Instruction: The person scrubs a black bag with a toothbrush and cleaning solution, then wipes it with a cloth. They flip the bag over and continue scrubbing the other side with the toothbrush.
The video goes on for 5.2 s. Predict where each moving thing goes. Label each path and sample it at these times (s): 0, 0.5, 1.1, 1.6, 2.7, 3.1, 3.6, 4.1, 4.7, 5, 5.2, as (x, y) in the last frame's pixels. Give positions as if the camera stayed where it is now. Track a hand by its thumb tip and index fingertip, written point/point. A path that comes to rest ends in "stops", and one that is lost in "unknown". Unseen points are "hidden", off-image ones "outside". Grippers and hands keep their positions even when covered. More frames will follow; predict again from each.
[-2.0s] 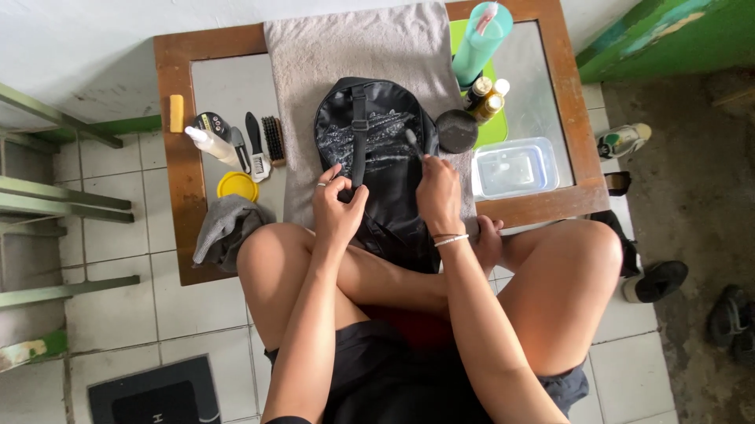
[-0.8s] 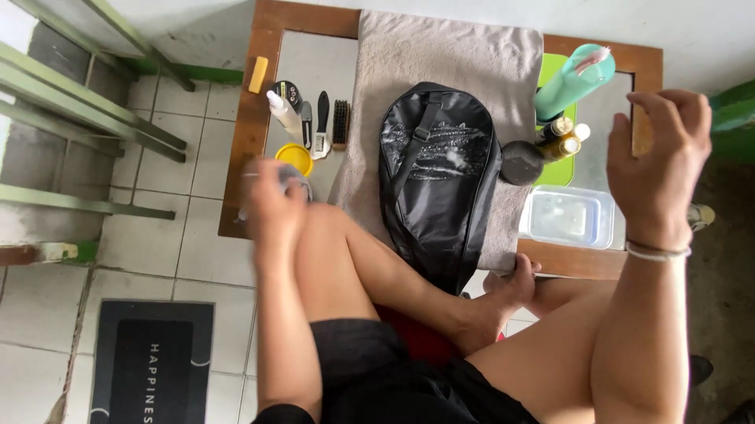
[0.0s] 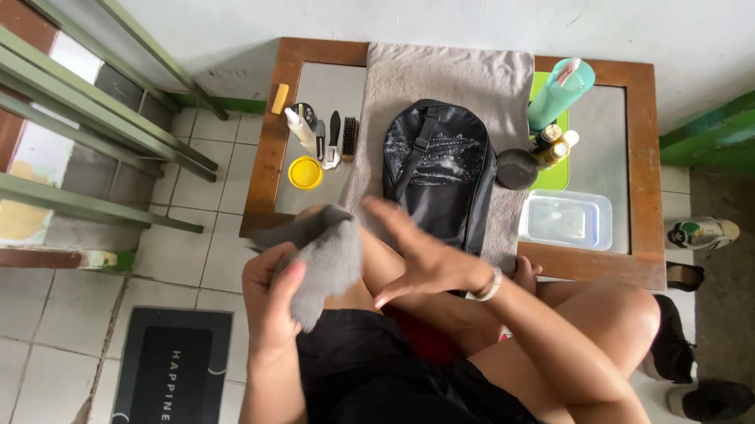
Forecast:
gray cloth: (319, 257) (293, 292) (415, 301) (442, 240) (475, 263) (479, 244) (474, 250) (472, 266) (485, 241) (478, 246) (468, 253)
left hand: (311, 268)/(299, 289) (174, 296)/(207, 265) (345, 341)/(335, 343) (465, 267)/(450, 245) (426, 211)/(398, 181) (402, 182)/(396, 187) (407, 187)/(403, 188) stops
right hand: (376, 304)/(366, 202) (454, 230)/(437, 232) (444, 190)/(438, 207) (455, 186)/(435, 175) (494, 198)/(487, 190) (482, 151)/(482, 137) (477, 164)/(472, 149) (470, 191)/(469, 176) (486, 149)/(489, 142) (466, 149)/(461, 141) (448, 163)/(442, 156)

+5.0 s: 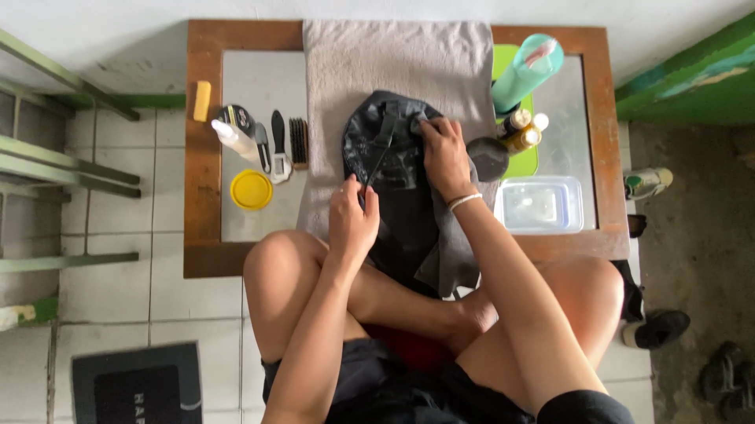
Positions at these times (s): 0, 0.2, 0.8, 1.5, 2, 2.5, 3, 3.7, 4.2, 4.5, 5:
black bag: (396, 185) (396, 184) (406, 193) (399, 190) (408, 180) (407, 188) (410, 175) (410, 189) (405, 184) (404, 181) (406, 188)
gray cloth: (454, 245) (445, 254) (469, 253) (443, 250) (440, 238) (431, 253) (426, 236) (436, 258) (446, 240) (463, 224) (472, 251)
left hand: (369, 189)/(365, 192) (370, 190)/(365, 192) (371, 198)/(368, 203) (379, 198)/(375, 199) (394, 205)/(387, 200) (388, 202)/(383, 202) (395, 197)/(392, 200) (382, 199)/(380, 203) (372, 193)/(369, 192) stops
right hand: (426, 136)/(419, 126) (408, 154)/(400, 146) (401, 191)/(393, 180) (420, 144)/(419, 133) (371, 170)/(362, 164) (389, 178)/(388, 172) (359, 147)/(353, 137) (380, 207)/(387, 211) (389, 147)/(385, 143) (374, 186)/(367, 182) (455, 153)/(455, 147)

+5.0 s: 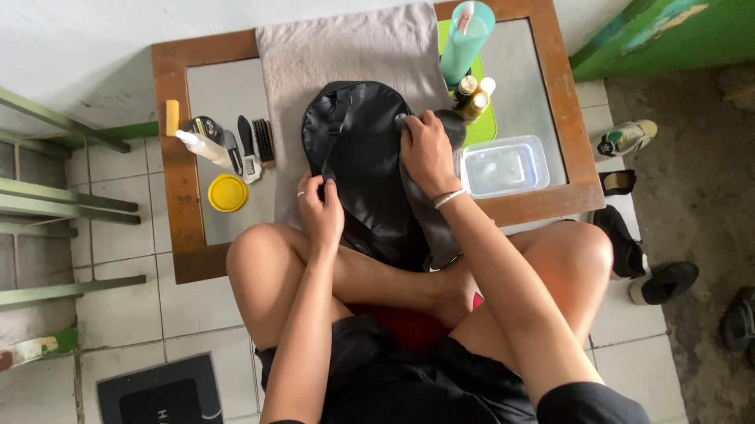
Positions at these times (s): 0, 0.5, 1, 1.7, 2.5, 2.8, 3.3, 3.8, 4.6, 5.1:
black bag: (366, 171) (366, 182) (364, 172) (364, 172) (369, 166) (372, 162) (371, 160) (372, 157) (328, 186) (349, 170)
gray cloth: (432, 218) (441, 226) (420, 232) (344, 228) (206, 240) (208, 246) stops
left hand: (330, 183)/(329, 181) (332, 193)/(330, 189) (413, 252)/(411, 245) (347, 237)/(329, 222) (199, 242)/(190, 253) (209, 236)/(155, 259) (312, 196)/(293, 181) (351, 187)/(328, 173) (338, 223)/(277, 193) (333, 258)/(276, 214)
right hand: (405, 131)/(405, 126) (407, 165)/(405, 161) (436, 204)/(427, 183) (388, 257)/(402, 244) (411, 225)/(418, 210) (390, 229)/(393, 220) (404, 216)/(412, 209) (423, 213)/(437, 211) (425, 245)/(413, 236) (455, 188)/(450, 174)

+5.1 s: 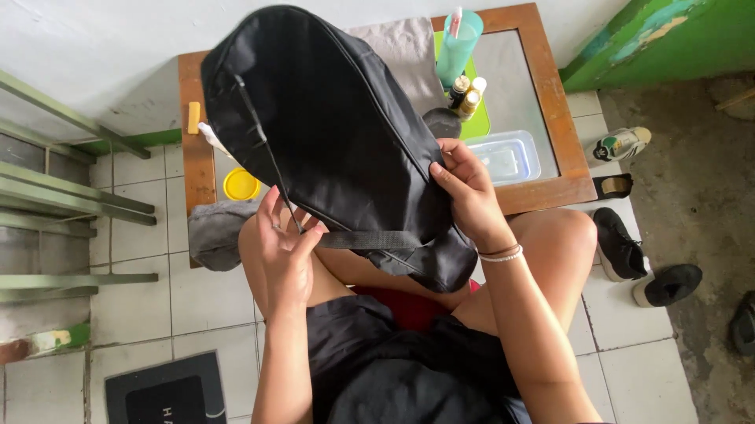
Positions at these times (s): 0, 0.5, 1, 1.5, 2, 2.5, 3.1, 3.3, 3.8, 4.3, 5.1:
black bag: (344, 153) (357, 171) (362, 181) (336, 154) (362, 161) (386, 209) (410, 194) (427, 225) (407, 221) (404, 204) (399, 166)
left hand: (328, 229)/(277, 188) (326, 225)/(290, 197) (385, 243)/(345, 197) (368, 236)/(334, 202) (381, 243)/(339, 202) (336, 232)/(294, 186) (373, 258)/(344, 242) (387, 253)/(372, 248) (365, 240)/(366, 183) (364, 164)/(359, 173) (361, 123)/(352, 112)
right hand: (437, 162)/(433, 149) (420, 177)/(417, 146) (412, 171)/(419, 137) (399, 186)/(402, 174) (453, 150)/(445, 129) (393, 170)/(376, 136) (505, 291)/(457, 110) (470, 287)/(455, 130) (459, 220)/(450, 176) (424, 159)/(426, 128) (400, 120)/(418, 86)

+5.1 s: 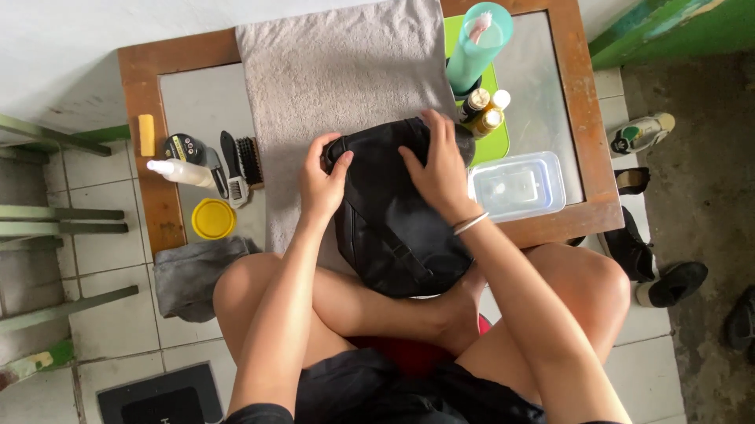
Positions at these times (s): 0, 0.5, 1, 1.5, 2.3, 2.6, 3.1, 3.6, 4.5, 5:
black bag: (399, 206) (403, 210) (410, 207) stops
left hand: (352, 153)/(339, 137) (359, 160)/(346, 133) (360, 161)/(346, 136) (358, 158)/(346, 136) (358, 159)/(346, 136) (358, 159)/(346, 136) (358, 158)/(345, 136) (359, 158)/(340, 136) (358, 152)/(346, 138) (356, 154)/(357, 151)
right hand: (401, 151)/(424, 110) (382, 183)/(387, 148) (491, 61)/(505, 14) (503, 29)/(478, 1) (488, 38)/(504, 5) (502, 56)/(491, 53) (516, 49)/(509, 42) (523, 47)/(500, 26) (522, 45)/(511, 44) (549, 51)/(541, 48)

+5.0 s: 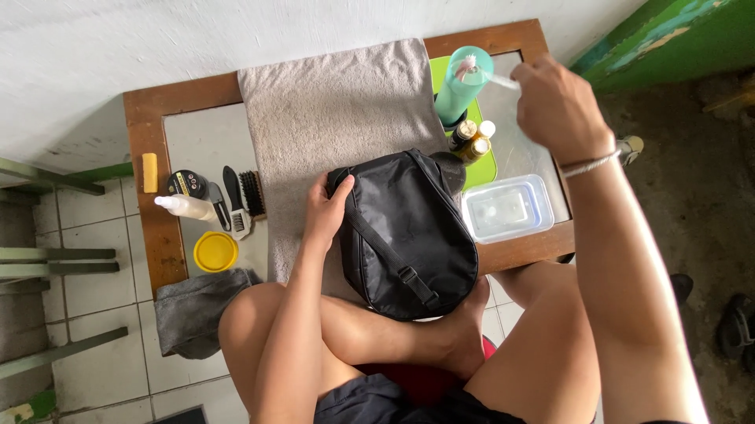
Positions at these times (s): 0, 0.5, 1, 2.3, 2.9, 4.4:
clear toothbrush: (497, 79) (502, 88) hidden (379, 190) (384, 184) (401, 178)
right hand: (529, 85)/(521, 82) (528, 100)/(533, 99) (522, 157)/(510, 156) (404, 202)/(392, 190) (411, 200)/(399, 190) (421, 197)/(422, 192)

